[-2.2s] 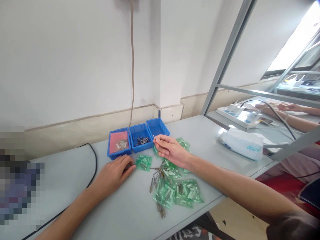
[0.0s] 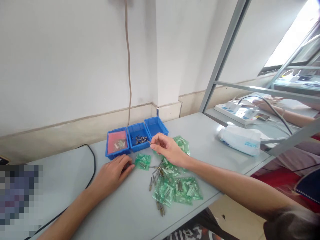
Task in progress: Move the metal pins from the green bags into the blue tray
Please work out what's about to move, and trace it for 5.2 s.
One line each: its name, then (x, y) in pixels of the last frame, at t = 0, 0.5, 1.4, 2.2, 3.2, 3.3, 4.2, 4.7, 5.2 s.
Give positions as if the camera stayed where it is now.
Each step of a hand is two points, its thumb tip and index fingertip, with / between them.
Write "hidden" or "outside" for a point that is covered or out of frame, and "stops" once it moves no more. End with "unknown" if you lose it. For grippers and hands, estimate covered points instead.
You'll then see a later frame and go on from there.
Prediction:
metal pin: (150, 142) (149, 149) (151, 140) (148, 137) hidden hidden hidden hidden hidden
metal pin: (154, 167) (154, 167) (154, 167) (154, 167) (152, 162) (152, 162) (152, 150) (150, 145) (151, 144)
left hand: (132, 166)/(130, 166) (132, 166)/(130, 166) (132, 166)/(131, 165) (135, 178)/(131, 167) (131, 168)/(130, 167) (131, 168)/(129, 167) (131, 168)/(130, 167) (133, 171)/(131, 167) (133, 171)/(131, 167)
right hand: (151, 145)/(154, 146) (149, 151)/(153, 150) (153, 143)/(152, 144) (156, 143)/(147, 142) (153, 164)/(156, 165) (154, 163)/(156, 164) (153, 148)/(147, 149) (152, 145)/(148, 149) (150, 146)/(153, 146)

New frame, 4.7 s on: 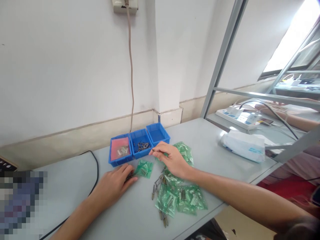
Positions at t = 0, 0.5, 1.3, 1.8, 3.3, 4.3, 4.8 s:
metal pin: (153, 151) (153, 151) (151, 151) (154, 143) (153, 157) (152, 151) (154, 151)
right hand: (154, 151)/(150, 155) (152, 152)/(155, 152) (152, 153)/(154, 153) (156, 145)/(157, 147) (153, 158)/(151, 159) (153, 153)/(155, 153) (154, 151)/(155, 153)

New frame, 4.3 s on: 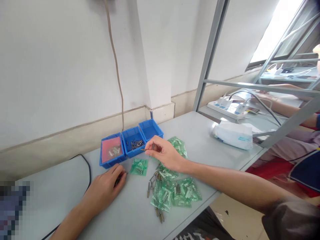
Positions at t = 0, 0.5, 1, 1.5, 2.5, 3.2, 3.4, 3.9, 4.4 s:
metal pin: (143, 150) (146, 149) (147, 143) (144, 152) (147, 141) (145, 148) (144, 151) (143, 151) (144, 144)
right hand: (145, 151)/(147, 151) (146, 150)/(147, 151) (149, 143)/(149, 148) (146, 153)/(148, 153) (149, 143)/(149, 147) (145, 152)/(149, 152) (145, 154)/(150, 153) (147, 152)/(147, 153) (151, 146)/(144, 145)

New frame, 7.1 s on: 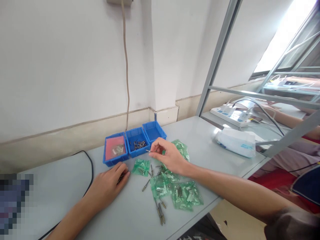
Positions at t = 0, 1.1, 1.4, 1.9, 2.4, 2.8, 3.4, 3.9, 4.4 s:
bunch of metal pins: (150, 151) (153, 148) (152, 145) (150, 148) (153, 148) (152, 148) (149, 146) (153, 141) (149, 151)
right hand: (149, 153)/(152, 152) (154, 142)/(150, 149) (154, 142)/(152, 146) (151, 148)/(151, 147) (154, 141)/(152, 147) (155, 140)/(153, 147) (153, 146)/(149, 146) (154, 142)/(153, 144) (150, 152)/(152, 152)

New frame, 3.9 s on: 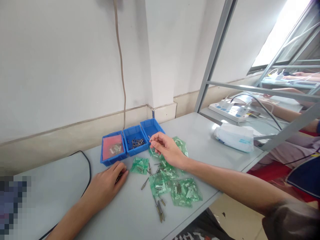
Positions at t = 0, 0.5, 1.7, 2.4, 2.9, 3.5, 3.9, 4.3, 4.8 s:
bunch of metal pins: (150, 139) (147, 149) (151, 144) (151, 142) (151, 140) (147, 148) (145, 149) (149, 143) (146, 142)
right hand: (152, 140)/(151, 142) (148, 151)/(150, 150) (152, 144)/(151, 146) (151, 142)/(151, 145) (151, 141)/(152, 145) (150, 149)/(150, 150) (148, 149)/(148, 151) (150, 142)/(149, 147) (152, 145)/(147, 149)

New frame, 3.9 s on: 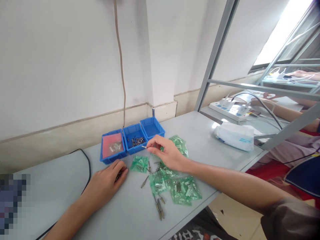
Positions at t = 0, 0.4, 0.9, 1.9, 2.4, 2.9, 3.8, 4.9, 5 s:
bunch of metal pins: (145, 147) (149, 141) (145, 140) hidden hidden hidden hidden hidden hidden
metal pin: (145, 182) (145, 182) (145, 182) (145, 182) (143, 183) (147, 157) (147, 147) (145, 143) (145, 145)
right hand: (147, 148)/(148, 150) (150, 140)/(149, 146) (152, 144)/(147, 147) (147, 181)/(148, 179) (146, 184)/(149, 182) (145, 161)/(140, 161) (148, 149)/(149, 148) (149, 144)/(147, 145) (148, 143)/(147, 146)

